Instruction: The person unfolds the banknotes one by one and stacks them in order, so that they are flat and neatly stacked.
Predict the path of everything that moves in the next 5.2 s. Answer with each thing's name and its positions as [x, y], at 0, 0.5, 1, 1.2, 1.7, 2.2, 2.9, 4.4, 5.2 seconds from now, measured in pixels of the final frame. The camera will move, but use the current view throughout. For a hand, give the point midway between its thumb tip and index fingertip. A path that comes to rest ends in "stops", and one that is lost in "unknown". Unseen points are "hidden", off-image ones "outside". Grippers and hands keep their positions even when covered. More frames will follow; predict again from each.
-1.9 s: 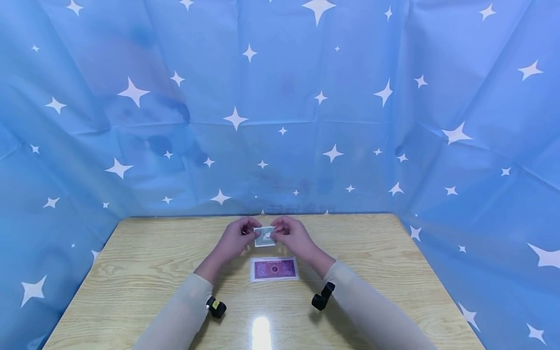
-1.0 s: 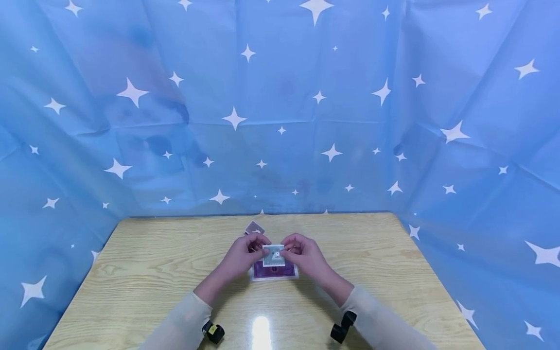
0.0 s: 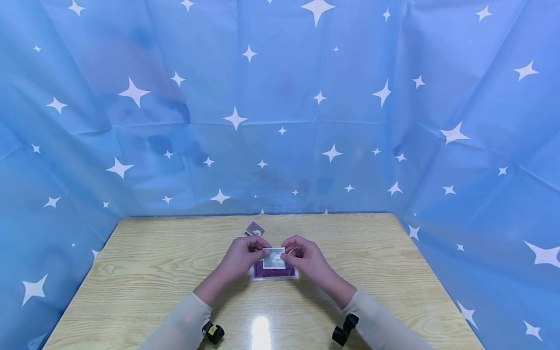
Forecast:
left hand: [277, 251] [276, 254] [277, 254] [276, 254] [274, 252] [271, 252] [273, 254] [271, 261] [270, 262]

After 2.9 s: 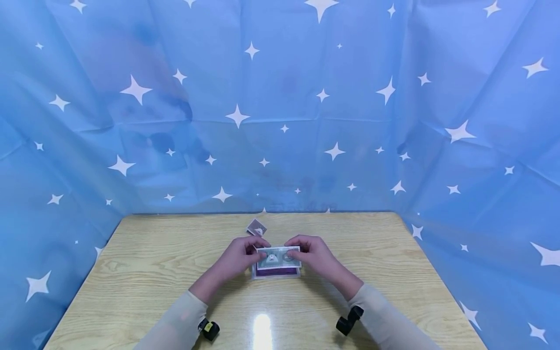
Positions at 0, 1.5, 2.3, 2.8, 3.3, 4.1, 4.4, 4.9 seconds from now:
left hand: [275, 252] [273, 259] [272, 261] [270, 250] [261, 223] [261, 227] stops
right hand: [292, 250] [288, 259] [289, 260] [289, 255] [280, 236] [266, 234] [265, 233] [268, 228]

